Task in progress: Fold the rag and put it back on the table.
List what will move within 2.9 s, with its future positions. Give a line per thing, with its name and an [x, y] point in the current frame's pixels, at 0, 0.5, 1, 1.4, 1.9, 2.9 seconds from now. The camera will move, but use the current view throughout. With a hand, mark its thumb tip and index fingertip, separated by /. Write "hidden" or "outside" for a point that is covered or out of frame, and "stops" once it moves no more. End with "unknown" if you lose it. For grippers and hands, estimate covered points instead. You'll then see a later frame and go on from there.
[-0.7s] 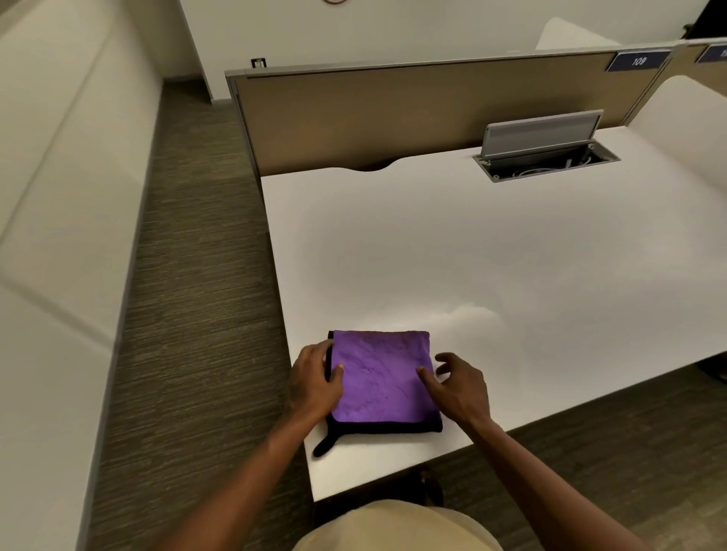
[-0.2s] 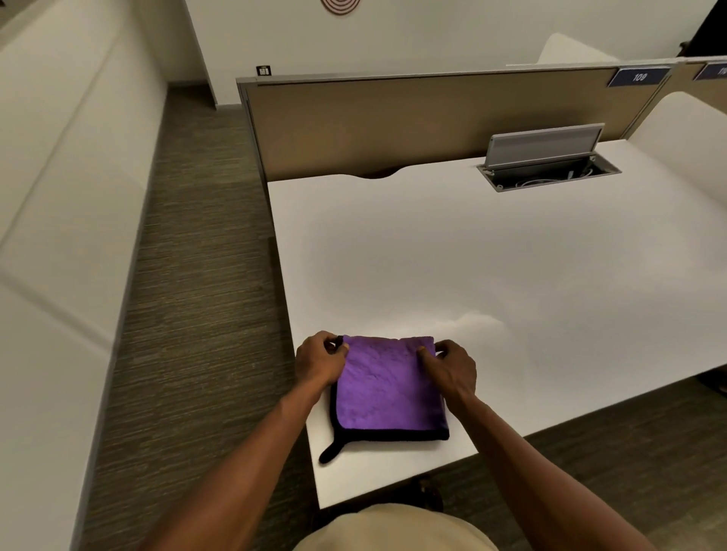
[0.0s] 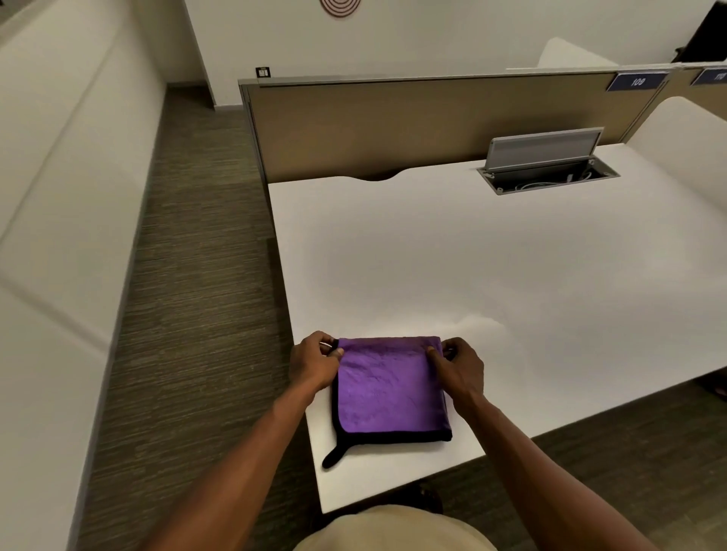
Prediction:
folded purple rag with black trim: [392, 389] [392, 390] [377, 364] [359, 330] [318, 223] [305, 201]
left hand: [338, 352]/[335, 345] [347, 354]/[338, 345] [330, 337]/[325, 331] [313, 309]/[311, 300] [277, 202]/[278, 196] [270, 200]/[262, 185]
right hand: [427, 348]/[437, 352] [421, 362]/[435, 371] [404, 333]/[408, 333] [388, 295]/[387, 296] [355, 195]/[353, 198] [329, 177]/[331, 179]

